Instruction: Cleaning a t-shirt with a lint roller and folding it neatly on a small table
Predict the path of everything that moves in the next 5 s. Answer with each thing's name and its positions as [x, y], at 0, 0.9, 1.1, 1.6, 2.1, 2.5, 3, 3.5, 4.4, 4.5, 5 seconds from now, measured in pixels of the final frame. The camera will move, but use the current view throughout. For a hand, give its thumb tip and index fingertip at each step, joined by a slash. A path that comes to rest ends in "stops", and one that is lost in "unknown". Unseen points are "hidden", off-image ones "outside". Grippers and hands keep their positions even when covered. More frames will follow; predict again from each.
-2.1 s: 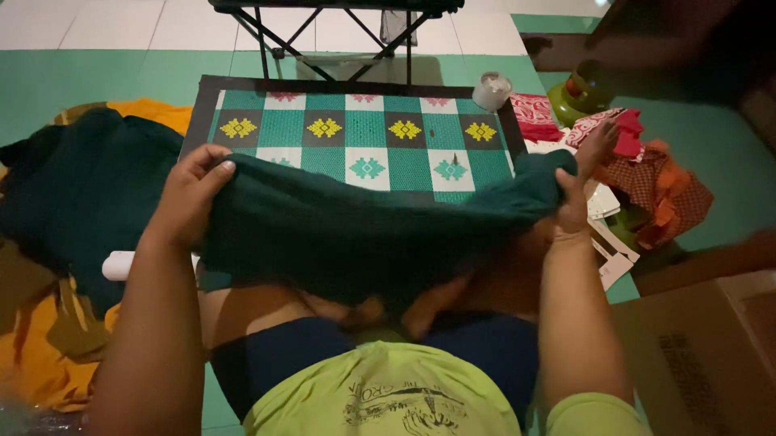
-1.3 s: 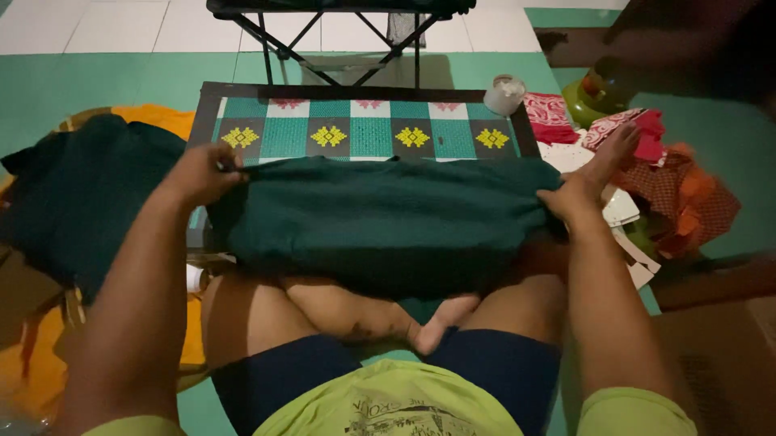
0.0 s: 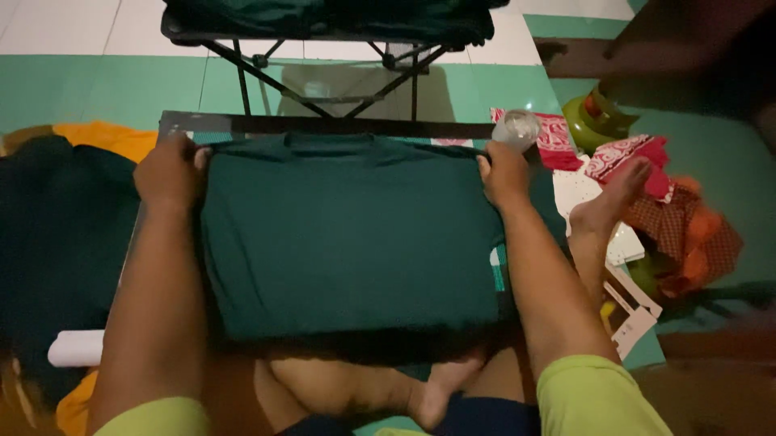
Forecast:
dark green t-shirt: [358, 248] [348, 246] [344, 247] [365, 247] [361, 252] [376, 280] [374, 313] [363, 337] stops
left hand: [206, 149]/[194, 153] [162, 136]/[149, 153] [156, 119]/[123, 149] [294, 244]/[280, 223] [269, 341]/[238, 350] [243, 356]/[253, 352] [186, 341]/[166, 330] [278, 261]/[254, 241] [400, 291]/[377, 254] [399, 291]/[376, 251] [398, 276]/[375, 237]
right hand: [480, 157]/[484, 159] [516, 157]/[526, 159] [515, 154]/[523, 155] [495, 221]/[497, 221] [462, 328]/[465, 304] [496, 321]/[490, 311] [547, 318]/[559, 299] [489, 247]/[514, 223] [437, 271]/[447, 238] [450, 278]/[458, 242] [569, 206]/[646, 153]

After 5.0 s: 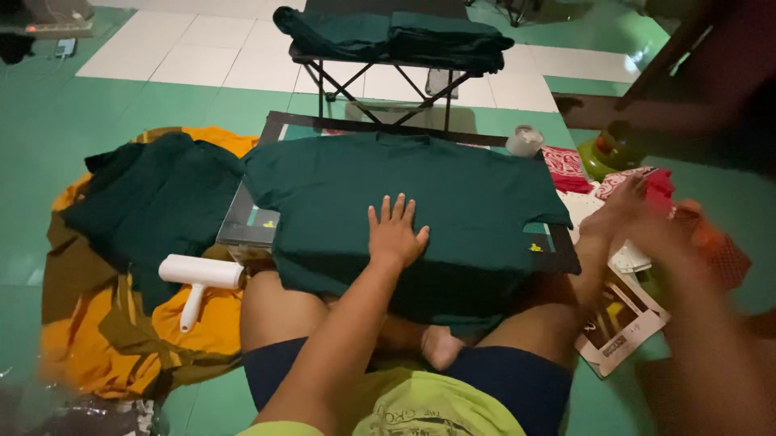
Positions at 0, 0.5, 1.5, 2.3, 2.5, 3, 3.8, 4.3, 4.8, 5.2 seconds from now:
left hand: [426, 226]/[411, 201] [429, 225]/[414, 201] [418, 234]/[403, 209] [393, 230]/[380, 206] [384, 226]/[369, 203] stops
right hand: [574, 207]/[635, 163] [559, 161]/[604, 133] [581, 222]/[606, 211] [449, 237]/[463, 214] [456, 236]/[471, 215] stops

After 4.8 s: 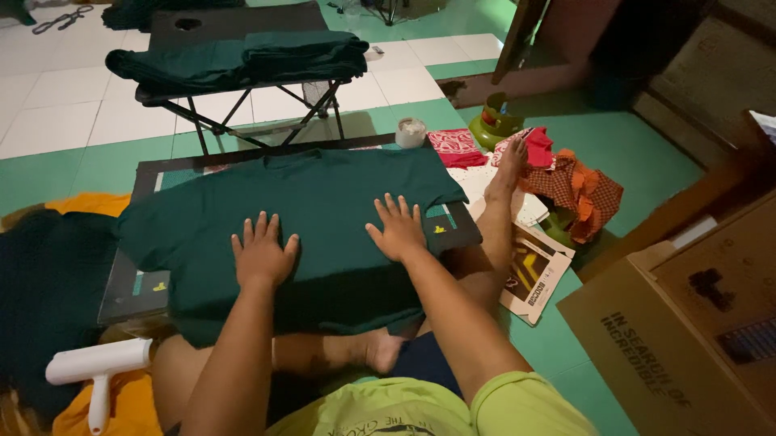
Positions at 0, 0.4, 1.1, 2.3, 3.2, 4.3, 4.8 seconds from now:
white lint roller: [99, 366] [99, 366] [99, 366] [99, 366] [101, 372] [306, 175] [345, 186]
left hand: [295, 236]/[275, 220] [296, 238]/[276, 221] [296, 237]/[275, 220] [224, 246]/[200, 231] [117, 387]/[110, 405] [339, 201]/[332, 190] [318, 203]/[310, 187]
right hand: [367, 225]/[377, 203] [368, 225]/[378, 204] [368, 226]/[378, 203] [387, 215]/[398, 193] [380, 220]/[381, 198] [340, 192]/[337, 186] [376, 180]/[368, 179]

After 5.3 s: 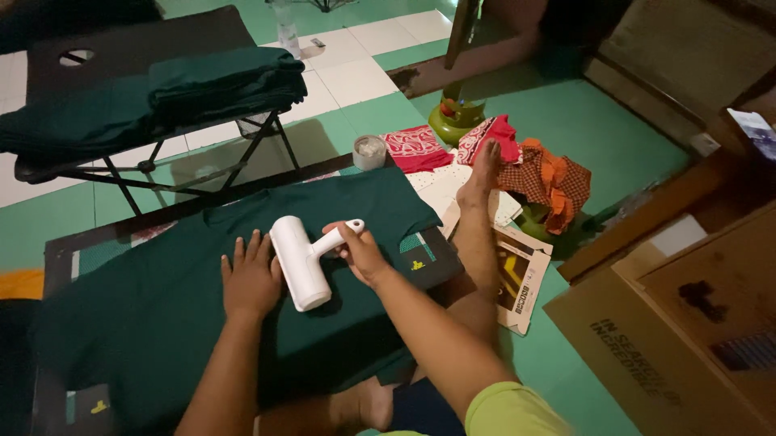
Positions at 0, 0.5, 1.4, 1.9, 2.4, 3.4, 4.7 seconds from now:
left hand: [277, 257]/[267, 236] [282, 257]/[281, 227] [278, 255]/[277, 223] [279, 253]/[270, 221] [280, 246]/[268, 217] [279, 232]/[272, 206] [260, 246]/[248, 224]
right hand: [337, 225]/[327, 228] [618, 132]/[610, 127] [474, 133]/[478, 126] [552, 172]/[549, 164] [330, 223]/[334, 210] [474, 129]/[480, 122] [335, 260]/[324, 228]

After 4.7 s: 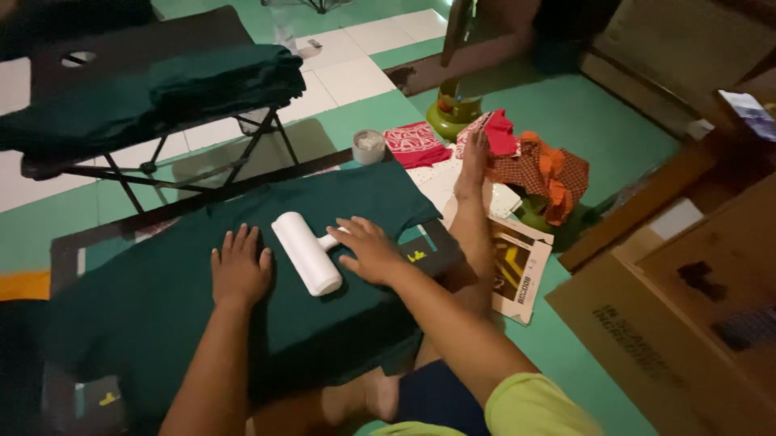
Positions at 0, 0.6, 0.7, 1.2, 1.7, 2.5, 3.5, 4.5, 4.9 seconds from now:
dark green t-shirt: [255, 297] [255, 297] [255, 297] [255, 297] [269, 290] [220, 301] stops
white lint roller: [312, 251] [304, 248] [309, 244] [415, 190] [315, 210] [291, 211] [387, 183] [362, 183] [379, 189]
left hand: [267, 250]/[255, 229] [270, 227]/[260, 208] [268, 226]/[257, 208] [252, 232]/[232, 214] [161, 244]/[143, 245] [244, 226]/[240, 209] [252, 223]/[235, 202] [304, 208]/[290, 191] [305, 212]/[290, 194]
right hand: [341, 263]/[330, 231] [316, 215]/[313, 219] [318, 213]/[315, 218] [432, 168]/[432, 174] [339, 175]/[331, 191] [321, 176]/[307, 191] [413, 151]/[458, 127] [390, 153]/[381, 164] [394, 158]/[388, 167]

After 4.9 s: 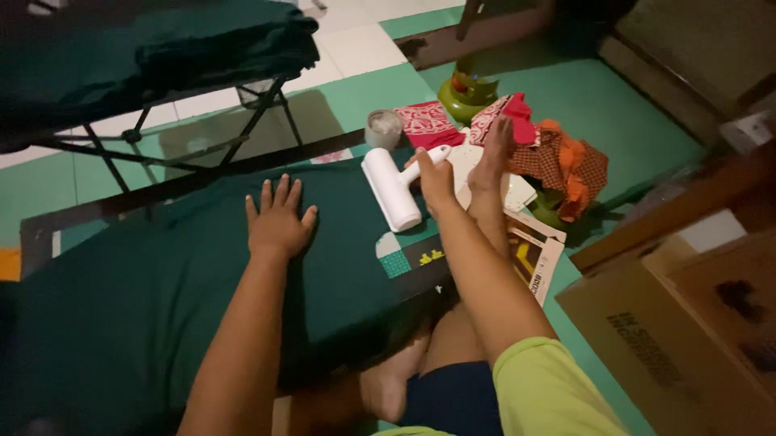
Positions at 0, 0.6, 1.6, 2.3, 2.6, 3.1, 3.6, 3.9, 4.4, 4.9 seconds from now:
white lint roller: [398, 187] [357, 198] [386, 192] [386, 188] [420, 172] [395, 184] [352, 198] [304, 249] stops
left hand: [314, 209]/[296, 186] [313, 212]/[296, 188] [312, 212]/[296, 189] [312, 213]/[292, 187] [312, 213]/[291, 188] [314, 210]/[295, 186] [279, 196]/[256, 171] [242, 236]/[220, 213] [261, 249]/[246, 226] [264, 218]/[254, 195]
right hand: [415, 151]/[408, 161] [378, 164]/[371, 173] [403, 159]/[399, 169] [407, 154]/[402, 165] [451, 135]/[486, 127] [411, 151]/[409, 159] [390, 165]/[379, 175] [343, 212]/[346, 212] [428, 217]/[434, 219] [351, 240]/[340, 213]

